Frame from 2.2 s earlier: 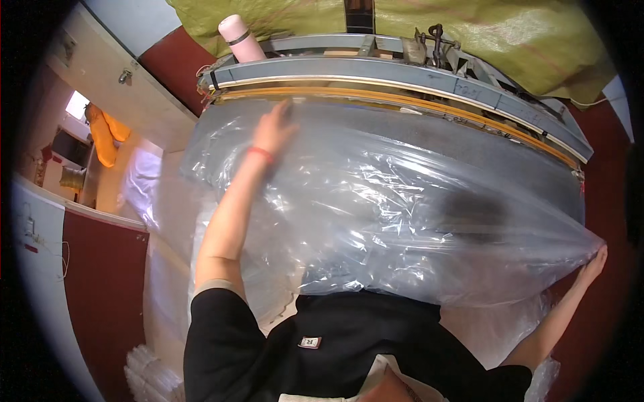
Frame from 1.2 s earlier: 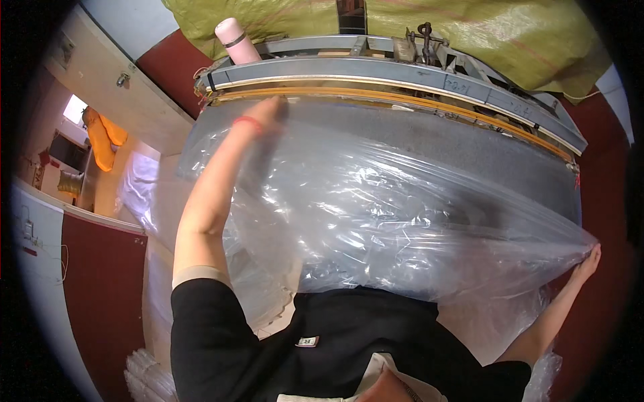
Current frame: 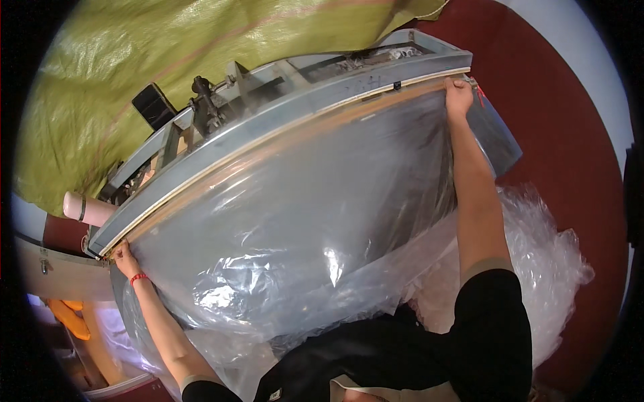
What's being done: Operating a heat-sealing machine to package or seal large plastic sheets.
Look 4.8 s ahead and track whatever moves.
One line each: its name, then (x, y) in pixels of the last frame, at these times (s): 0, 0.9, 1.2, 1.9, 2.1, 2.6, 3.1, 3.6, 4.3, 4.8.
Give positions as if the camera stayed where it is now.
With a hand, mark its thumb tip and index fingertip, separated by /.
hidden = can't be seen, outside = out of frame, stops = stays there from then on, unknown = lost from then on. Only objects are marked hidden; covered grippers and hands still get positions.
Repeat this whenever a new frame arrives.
large clear plastic sheet: (302, 226) (270, 290) (251, 323) (249, 313) (316, 264) (337, 247) (302, 263) (263, 300) (314, 257) (308, 271)
left hand: (122, 241)/(124, 243) (132, 290)/(132, 286) (140, 336)/(138, 333) (95, 291)/(91, 292) (208, 310)/(192, 290) (310, 353)/(303, 339) (142, 344)/(137, 311) (91, 308)/(86, 302) (201, 299)/(188, 295) (202, 248)/(195, 242)
right hand: (450, 79)/(455, 82) (521, 112)/(525, 109) (220, 234)/(202, 205) (360, 182)/(365, 182) (416, 155)/(421, 157) (433, 137)/(439, 135) (437, 142)/(443, 141) (430, 141)/(438, 141) (453, 148)/(459, 150) (452, 147)/(459, 149)

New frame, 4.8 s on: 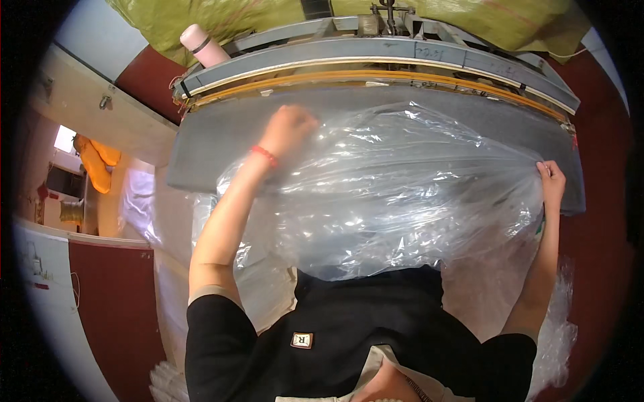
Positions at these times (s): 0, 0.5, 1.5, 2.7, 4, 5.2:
large clear plastic sheet: (392, 191) (395, 190) (375, 171) (362, 182) (387, 234) (349, 173)
left hand: (313, 121)/(307, 116) (309, 115)/(306, 111) (245, 86)/(248, 91) (251, 117)/(250, 119) (316, 151)/(311, 141) (187, 135)/(179, 130)
right hand: (541, 163)/(544, 168) (544, 164)/(546, 170) (495, 91)/(496, 93) (516, 175)/(520, 179) (436, 52)/(431, 59) (576, 168)/(577, 168)

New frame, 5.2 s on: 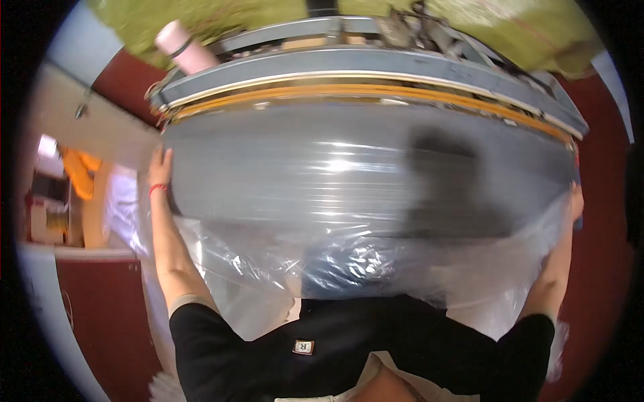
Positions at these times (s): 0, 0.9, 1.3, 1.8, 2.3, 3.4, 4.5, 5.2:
large clear plastic sheet: (357, 201) (429, 211) (453, 231) (399, 248) (366, 220) (398, 215) (393, 192) (367, 213)
left hand: (168, 151)/(158, 145) (490, 301)/(500, 292) (437, 287)/(441, 281) (131, 262)/(133, 250) (187, 225)/(176, 202) (230, 122)/(232, 119) (205, 108)/(208, 110) (207, 187)/(196, 168)
right hand: (575, 183)/(574, 182) (569, 176)/(567, 181) (565, 171)/(564, 176) (569, 174)/(569, 178) (571, 175)/(571, 178) (600, 181)/(594, 176) (561, 128)/(561, 130) (481, 135)/(483, 136)

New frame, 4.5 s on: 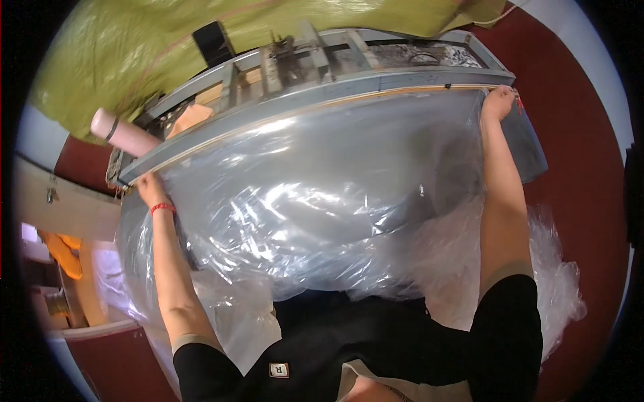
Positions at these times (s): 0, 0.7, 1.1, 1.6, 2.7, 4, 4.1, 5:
large clear plastic sheet: (322, 206) (317, 212) (351, 248) (350, 245) (340, 233) (335, 208) (326, 204) (334, 204)
left hand: (150, 170)/(153, 172) (167, 241)/(153, 227) (228, 235)/(210, 208) (297, 293)/(293, 280) (150, 221)/(151, 218) (157, 171)/(160, 173) (152, 169)/(156, 173) (162, 172)/(159, 171)
right hand: (496, 84)/(498, 86) (397, 123)/(401, 123) (510, 135)/(513, 138) (510, 135)/(513, 137) (508, 134)/(511, 136) (488, 95)/(487, 97) (474, 86)/(473, 88) (517, 107)/(520, 103)

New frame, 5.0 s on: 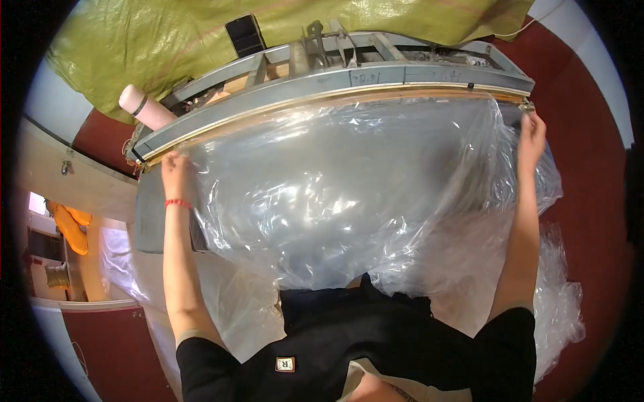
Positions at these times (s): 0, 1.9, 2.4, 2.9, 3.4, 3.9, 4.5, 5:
large clear plastic sheet: (347, 201) (495, 273) (479, 274) (475, 285) stops
large clear plastic sheet: hidden hidden hidden (198, 315) (181, 323) (178, 335) (296, 281) (256, 226)
left hand: (182, 154)/(179, 153) (289, 259)/(293, 252) (258, 260)/(260, 253) (187, 275)/(183, 270) (169, 318)/(168, 317) (235, 306)/(231, 304) (271, 303)/(274, 291) (85, 213)/(74, 208)
right hand: (527, 117)/(531, 113) (461, 246)/(483, 211) (561, 306)/(565, 306) (569, 157)/(578, 143) (416, 134)/(412, 118) (269, 321)/(253, 304) (580, 175)/(582, 168) (554, 158)/(552, 156)

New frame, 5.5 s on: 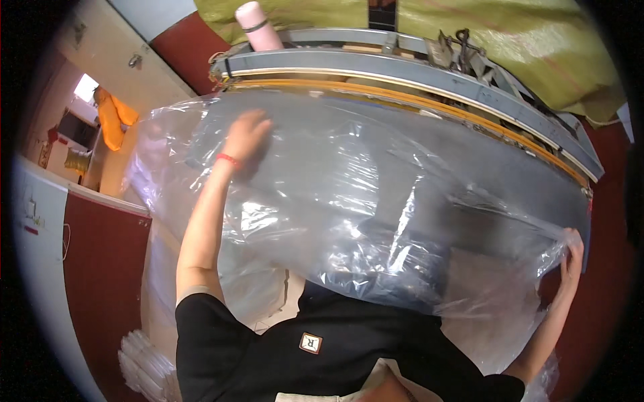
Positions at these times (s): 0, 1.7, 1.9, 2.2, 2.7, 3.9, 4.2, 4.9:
large clear plastic sheet: (347, 211) (413, 203) (359, 200) (287, 211) (269, 219) (318, 241) (398, 231) (466, 237)
left hand: (264, 124)/(259, 111) (203, 128)/(198, 118) (183, 148)/(179, 137) (202, 271)/(185, 269) (200, 358)/(202, 359) (190, 76)/(194, 69) (330, 45)/(333, 38) (372, 134)/(370, 136)
right hand: (571, 240)/(570, 230) (556, 222)/(564, 217) (555, 198)/(563, 191) (561, 174)/(571, 165) (532, 143)/(542, 128) (451, 271)/(449, 269) (507, 241)/(510, 188) (613, 236)/(615, 233)

